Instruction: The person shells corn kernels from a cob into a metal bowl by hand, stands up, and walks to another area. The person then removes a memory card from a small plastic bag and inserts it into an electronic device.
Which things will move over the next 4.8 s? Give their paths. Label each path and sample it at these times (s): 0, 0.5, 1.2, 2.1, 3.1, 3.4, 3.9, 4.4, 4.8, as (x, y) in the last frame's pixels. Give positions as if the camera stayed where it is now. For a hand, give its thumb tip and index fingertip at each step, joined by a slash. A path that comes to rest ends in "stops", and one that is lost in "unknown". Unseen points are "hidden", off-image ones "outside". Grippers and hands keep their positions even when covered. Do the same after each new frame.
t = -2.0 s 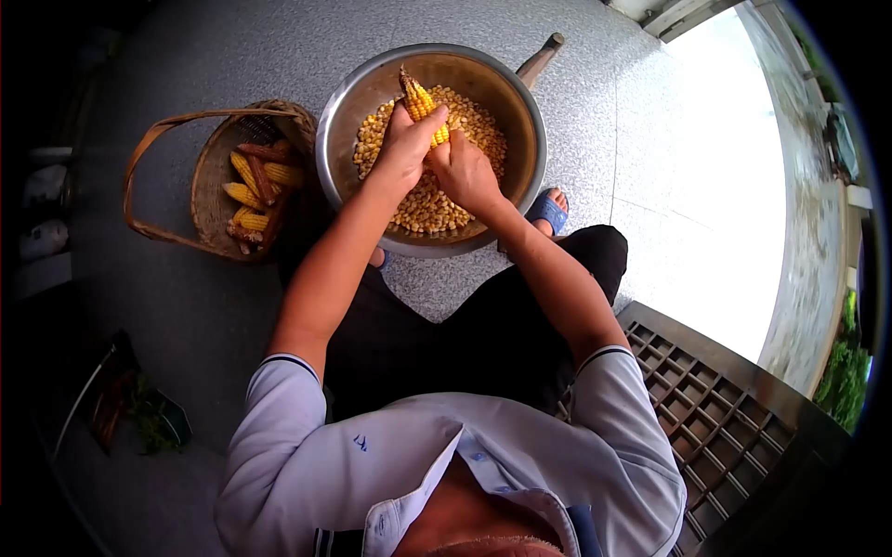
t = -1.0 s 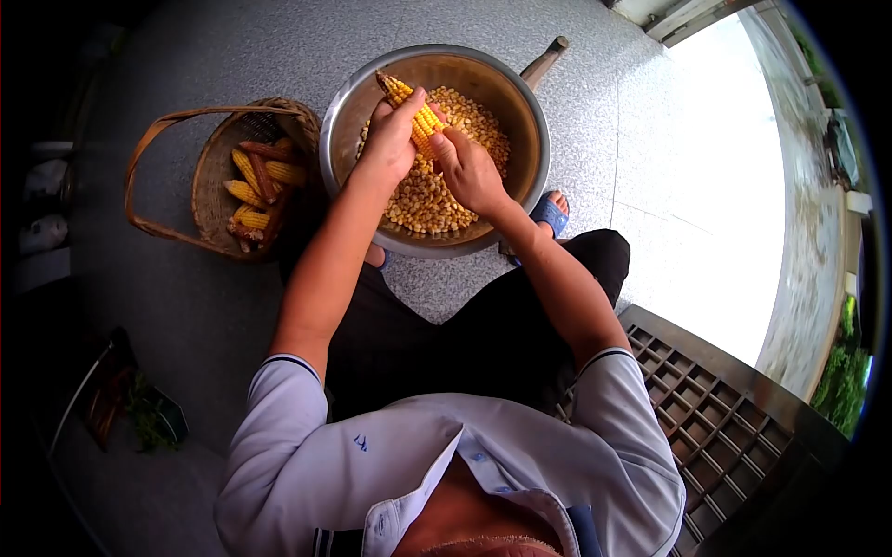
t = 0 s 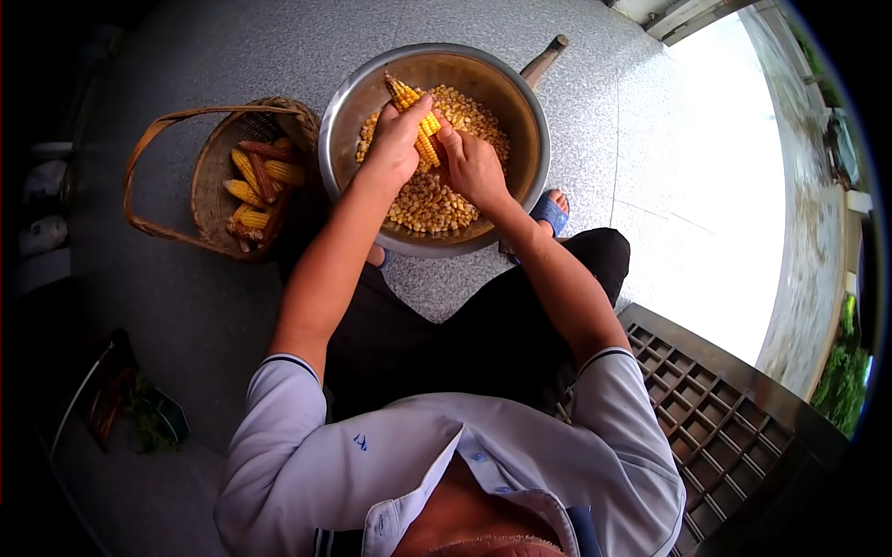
right hand: (436, 138)/(450, 142) (434, 136)/(437, 137) (448, 124)/(435, 136) (457, 126)/(439, 139) (439, 131)/(442, 146) (453, 126)/(443, 150) (448, 128)/(441, 150) (442, 130)/(437, 147) (450, 124)/(436, 153)

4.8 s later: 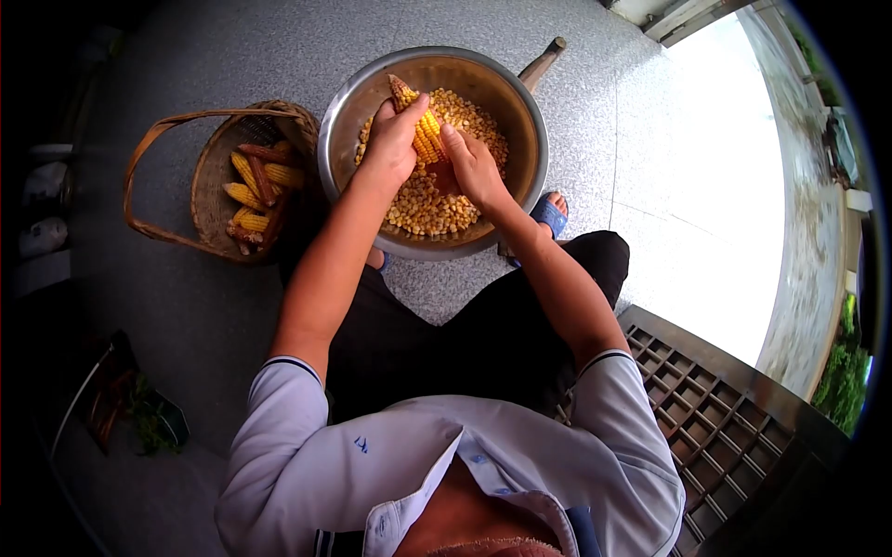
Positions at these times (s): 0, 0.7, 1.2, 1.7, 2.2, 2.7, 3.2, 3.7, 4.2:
left hand: (420, 96)/(425, 94) (430, 98)/(426, 92) (417, 94)/(424, 95) (422, 97)/(428, 98) (442, 108)/(438, 104) (409, 92)/(420, 96) (414, 98)/(424, 101) stops
right hand: (448, 127)/(435, 157) (442, 130)/(431, 151) (447, 132)/(430, 144) (439, 137)/(429, 150) (448, 146)/(437, 157) (446, 135)/(437, 138) (456, 129)/(441, 154) (442, 131)/(432, 152) (435, 134)/(424, 145)

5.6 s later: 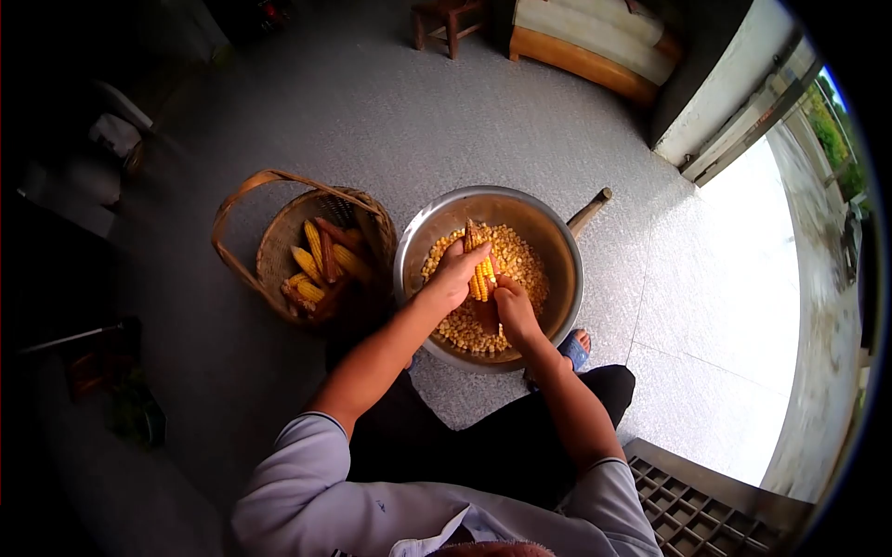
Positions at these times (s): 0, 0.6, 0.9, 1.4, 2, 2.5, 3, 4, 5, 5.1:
left hand: (487, 244)/(488, 244) (477, 230)/(478, 231) (474, 228)/(481, 230) (483, 228)/(490, 232) (478, 226)/(485, 230) (483, 234)/(488, 236) stops
right hand: (495, 290)/(483, 284) (500, 270)/(485, 284) (488, 266)/(477, 278) (498, 269)/(489, 279) (503, 263)/(486, 281) (492, 270)/(481, 289) (484, 275)/(488, 270) (506, 265)/(491, 285) stops

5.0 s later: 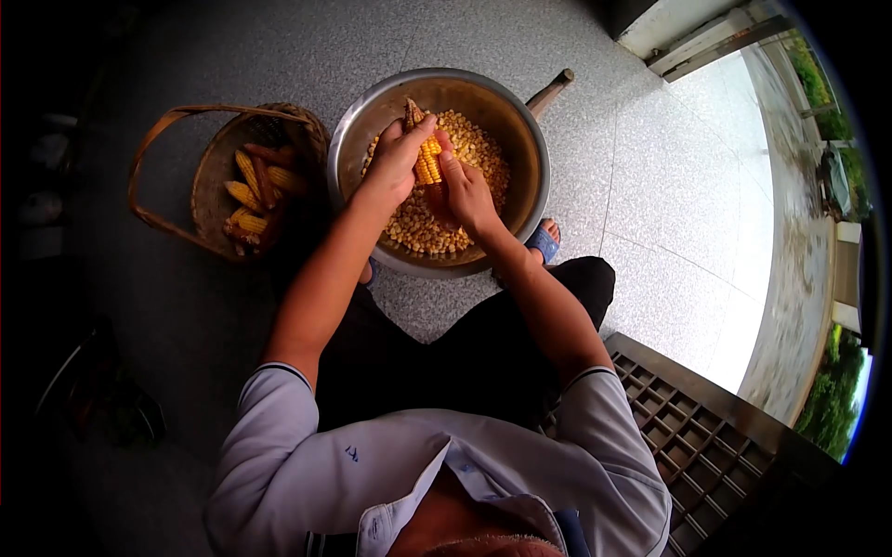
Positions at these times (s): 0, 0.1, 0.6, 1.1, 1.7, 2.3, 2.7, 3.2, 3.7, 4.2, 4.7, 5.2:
right hand: (444, 155)/(429, 184) (448, 152)/(430, 179) (443, 157)/(434, 175) (436, 157)/(436, 181) (427, 162)/(433, 168) (449, 150)/(440, 175) (444, 161)/(448, 168) (443, 154)/(430, 172) (443, 161)/(431, 171) (435, 163)/(432, 175) (459, 154)/(443, 184) (452, 154)/(441, 183)

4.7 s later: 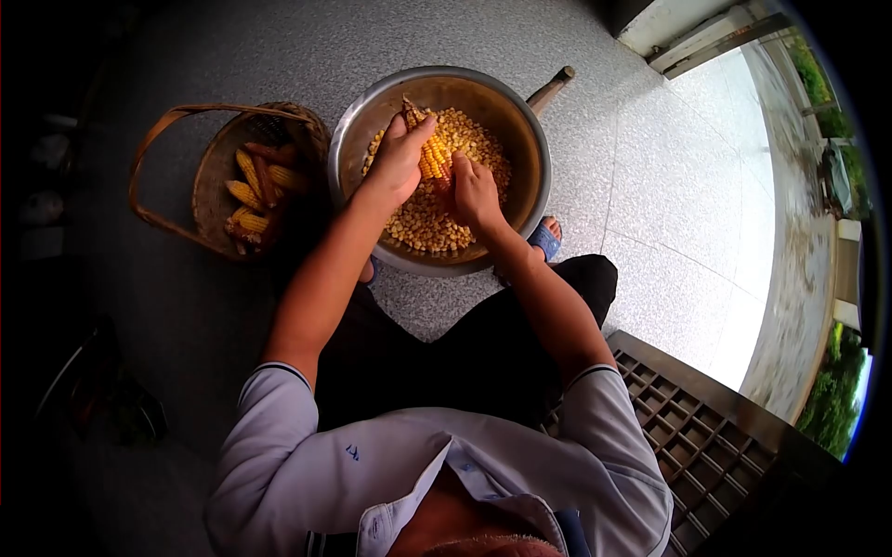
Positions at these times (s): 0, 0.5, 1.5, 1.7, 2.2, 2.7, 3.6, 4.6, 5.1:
right hand: (460, 152)/(444, 182) (453, 151)/(442, 181) (453, 148)/(438, 170) (430, 161)/(431, 169) (438, 156)/(431, 171) (458, 151)/(446, 172) (443, 158)/(439, 175) (458, 146)/(435, 161) (443, 155)/(438, 178)

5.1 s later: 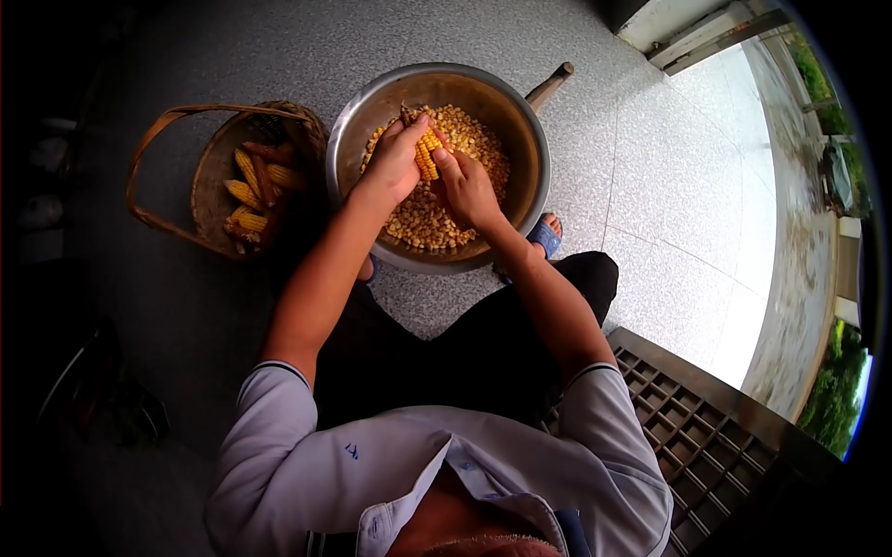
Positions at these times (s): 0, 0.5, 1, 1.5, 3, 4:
right hand: (440, 152)/(435, 175) (437, 153)/(438, 171) (449, 146)/(434, 163) (449, 154)/(434, 157) (447, 145)/(425, 171) (435, 154)/(432, 172)

